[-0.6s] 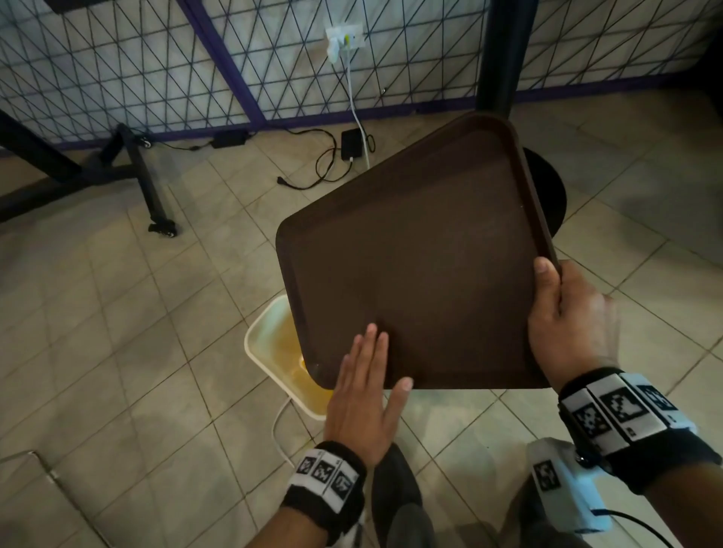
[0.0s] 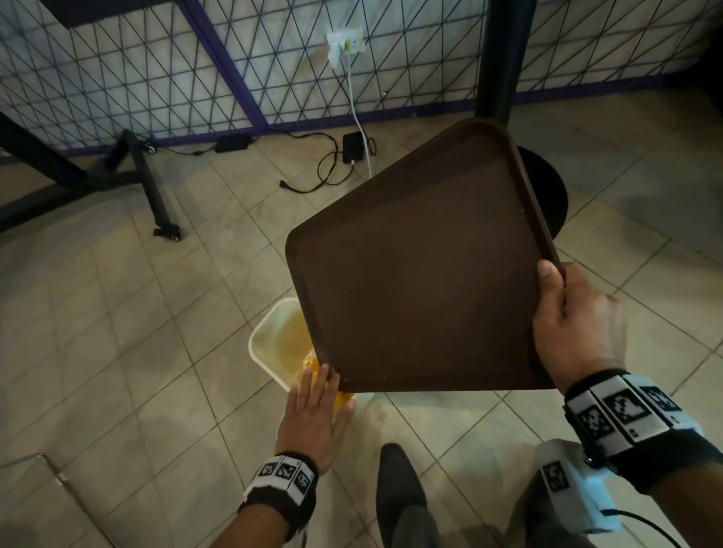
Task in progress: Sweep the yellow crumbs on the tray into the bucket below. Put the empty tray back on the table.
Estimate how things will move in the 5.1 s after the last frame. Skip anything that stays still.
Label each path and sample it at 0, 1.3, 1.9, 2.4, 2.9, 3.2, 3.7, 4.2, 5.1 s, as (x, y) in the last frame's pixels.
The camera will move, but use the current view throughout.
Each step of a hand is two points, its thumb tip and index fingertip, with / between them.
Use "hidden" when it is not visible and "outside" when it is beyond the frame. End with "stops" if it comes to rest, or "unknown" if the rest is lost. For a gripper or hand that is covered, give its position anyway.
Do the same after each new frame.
brown plastic tray: (427, 271) (453, 260) (459, 301) (471, 346) (651, 412) hidden hidden hidden outside
left hand: (349, 399)/(335, 370) (361, 392)/(349, 358) (327, 342)/(323, 336) (314, 333)/(316, 346) (130, 402)/(139, 431) unknown
right hand: (548, 264)/(546, 291) (587, 259)/(579, 290) (603, 288)/(587, 311) (628, 327)/(617, 365) unknown

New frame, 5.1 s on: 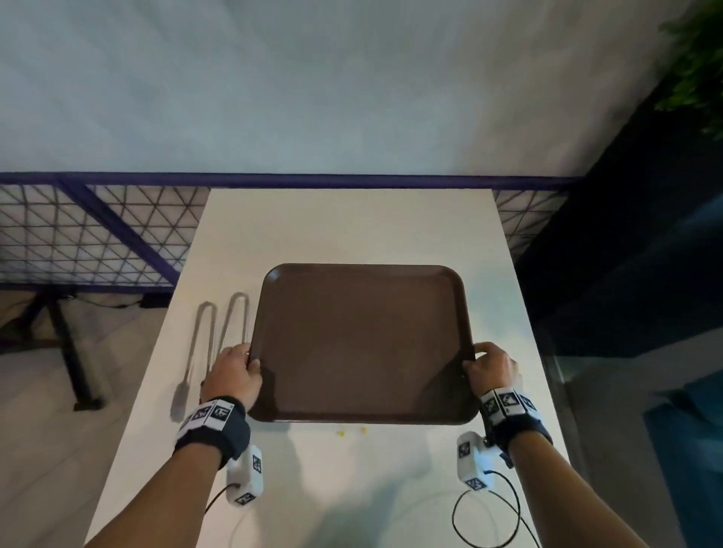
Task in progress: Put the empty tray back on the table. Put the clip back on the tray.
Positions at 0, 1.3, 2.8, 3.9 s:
brown plastic tray: (363, 340) (358, 325) stops
metal tongs: (198, 359) (207, 347) (316, 329) (335, 325)
metal tongs: (234, 333) (234, 333) (370, 317) (379, 319)
left hand: (255, 361)/(251, 350) (197, 344)/(200, 338) (295, 346)/(295, 328) (329, 338)/(324, 323)
right hand: (471, 365)/(467, 352) (335, 336)/(343, 328) (380, 343)/(380, 326) (396, 340)/(395, 328)

